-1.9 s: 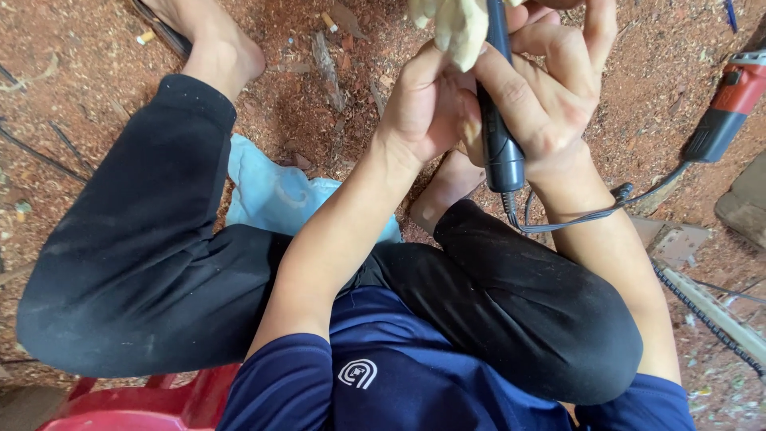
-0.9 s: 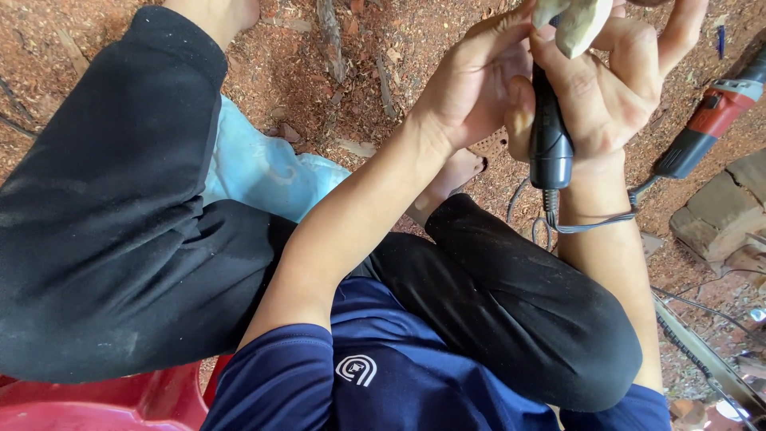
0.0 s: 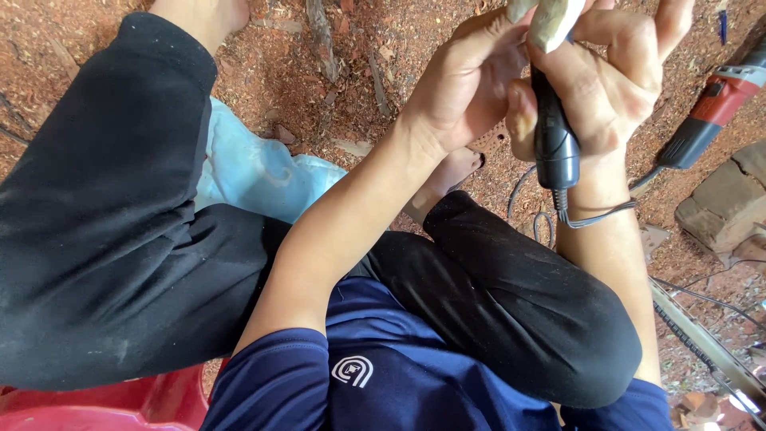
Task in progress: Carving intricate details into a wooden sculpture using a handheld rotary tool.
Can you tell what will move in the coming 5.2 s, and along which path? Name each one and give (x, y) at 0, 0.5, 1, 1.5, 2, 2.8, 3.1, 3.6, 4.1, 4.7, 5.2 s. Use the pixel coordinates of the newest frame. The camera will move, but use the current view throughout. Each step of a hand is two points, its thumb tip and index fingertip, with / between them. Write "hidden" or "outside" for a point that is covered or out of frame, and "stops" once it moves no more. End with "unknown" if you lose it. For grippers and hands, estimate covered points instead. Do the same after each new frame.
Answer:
black handheld rotary carving tool: (553, 110) (590, 96) (551, 97) (536, 89) (557, 80) (578, 75) (575, 81) (567, 82) (572, 94) (579, 102) (558, 104)
left hand: (524, 12)/(555, 22) (553, 6)/outside (520, 10)/(568, 8) (511, 0)/outside outside outside outside outside outside outside outside
right hand: (527, 91)/(528, 35) (569, 104)/(589, 36) (531, 102)/(536, 39) (529, 83)/(535, 29) (531, 85)/(553, 27) (563, 85)/(592, 22) (554, 83)/(581, 23) (552, 82)/(576, 20) (546, 100)/(563, 40) (519, 105)/(535, 52) (514, 100)/(529, 45)

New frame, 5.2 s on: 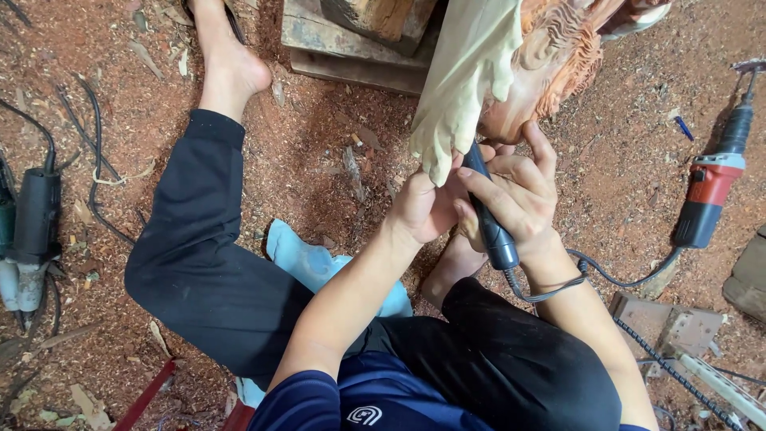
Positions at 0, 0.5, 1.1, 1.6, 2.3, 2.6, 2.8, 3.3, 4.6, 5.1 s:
black handheld rotary carving tool: (486, 204) (509, 199) (515, 192) (508, 190) (566, 185) (572, 164) (570, 163) (569, 163) (566, 168) (539, 185)
left hand: (463, 143)/(477, 142) (481, 143)/(485, 156) (489, 136)/(498, 138) (480, 136)/(491, 140) (513, 146)/(537, 155) (515, 127)/(534, 135) (514, 122)/(533, 128) (512, 126)/(531, 126) (508, 131)/(528, 134) (488, 140)/(512, 134)
right hand: (456, 204)/(460, 174) (478, 207)/(481, 177) (485, 199)/(486, 169) (480, 199)/(482, 165) (546, 202)/(538, 156) (549, 170)/(536, 133) (550, 169)/(538, 132) (552, 166)/(538, 132) (545, 168)/(532, 137) (510, 190)/(506, 155)

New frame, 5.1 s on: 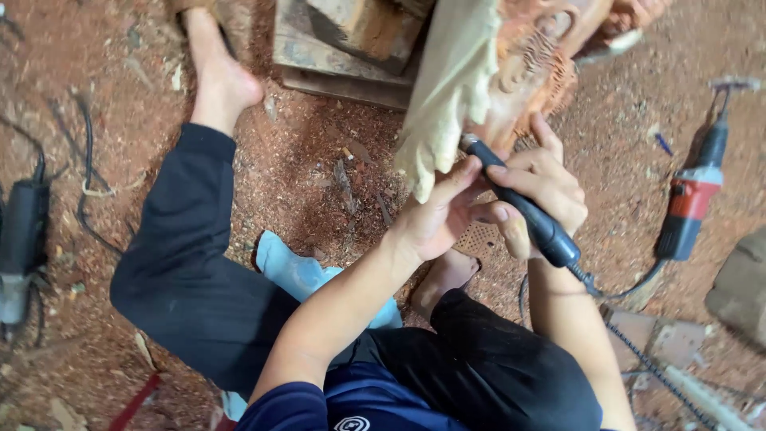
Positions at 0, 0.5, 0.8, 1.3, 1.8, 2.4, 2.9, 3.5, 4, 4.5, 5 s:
black handheld rotary carving tool: (522, 201) (528, 198) (552, 181) (552, 174) (559, 170) (562, 171) (567, 168) (567, 167) (560, 189) (540, 177) (534, 182)
left hand: (473, 158)/(496, 152) (480, 157)/(501, 154) (506, 139)/(524, 134) (512, 127)/(526, 128) (515, 127)/(532, 126) (519, 128)/(534, 130) (523, 128)/(537, 127) (527, 127)/(540, 124) (521, 143)/(539, 141) (496, 141)/(517, 135) (496, 138)/(517, 130)
right hand: (493, 206)/(489, 172) (502, 206)/(496, 172) (531, 188)/(523, 151) (538, 179)/(527, 145) (547, 174)/(533, 143) (550, 176)/(537, 143) (555, 176)/(543, 143) (558, 174)/(546, 141) (547, 200)/(539, 159) (523, 191)/(518, 152) (516, 192)/(514, 154)

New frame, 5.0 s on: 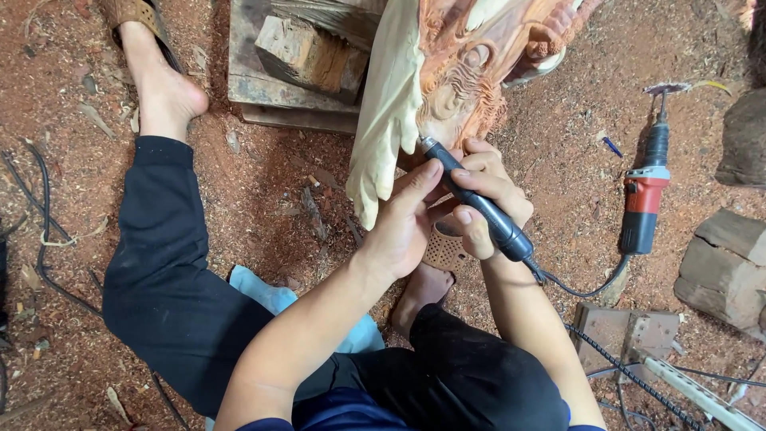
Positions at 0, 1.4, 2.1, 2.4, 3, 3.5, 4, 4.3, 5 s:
left hand: (437, 160)/(458, 150) (429, 160)/(452, 153) (428, 157)/(449, 151) (437, 157)/(458, 144) (429, 155)/(453, 142) stops
right hand: (460, 211)/(455, 174) (457, 207)/(448, 171) (445, 209)/(442, 172) (474, 204)/(462, 167) (470, 196)/(456, 164) (469, 191)/(455, 163) (470, 193)/(456, 165) (465, 192)/(451, 161) (464, 194)/(451, 163)

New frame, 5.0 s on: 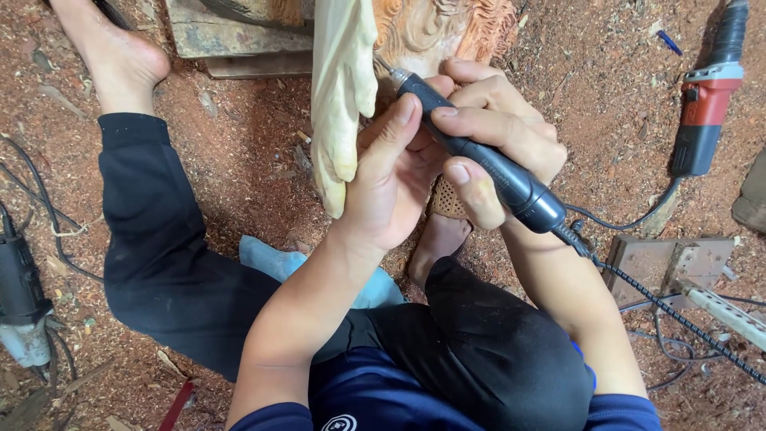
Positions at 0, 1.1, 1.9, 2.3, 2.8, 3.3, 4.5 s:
black handheld rotary carving tool: (479, 151) (481, 161) (480, 155) (486, 156) (470, 154) (477, 159) (610, 222)
left hand: (408, 105)/(442, 85) (411, 97)/(443, 79) (407, 100)/(435, 83) (415, 101)/(439, 81) (398, 89)/(432, 70) (406, 95)/(439, 72) (478, 225)/(501, 210)
right hand: (454, 165)/(437, 120) (453, 171)/(438, 125) (454, 164)/(440, 121) (458, 163)/(445, 120) (440, 163)/(423, 115) (449, 170)/(437, 117) (586, 227)/(606, 166)

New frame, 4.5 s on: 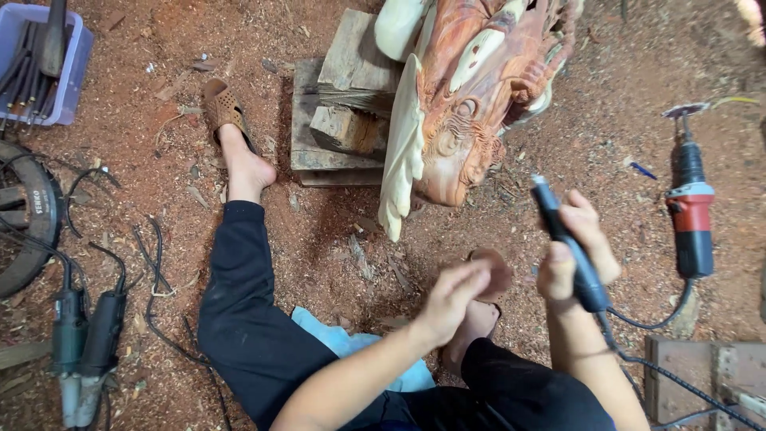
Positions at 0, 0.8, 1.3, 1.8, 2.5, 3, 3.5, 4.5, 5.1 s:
black handheld rotary carving tool: (570, 245) (753, 402) (714, 205) (594, 251) (466, 301) (446, 268) (442, 254) (448, 255) (447, 258)
left hand: (488, 270)/(507, 264) (465, 385)/(464, 375) (473, 389)/(472, 382) outside (430, 273)/(453, 262) (421, 232)/(447, 229) (421, 223)/(433, 227) (425, 220)/(431, 220) (422, 223)/(435, 230)
right hand: (553, 247)/(561, 212) (755, 417)/outside (726, 229)/(700, 186) unknown

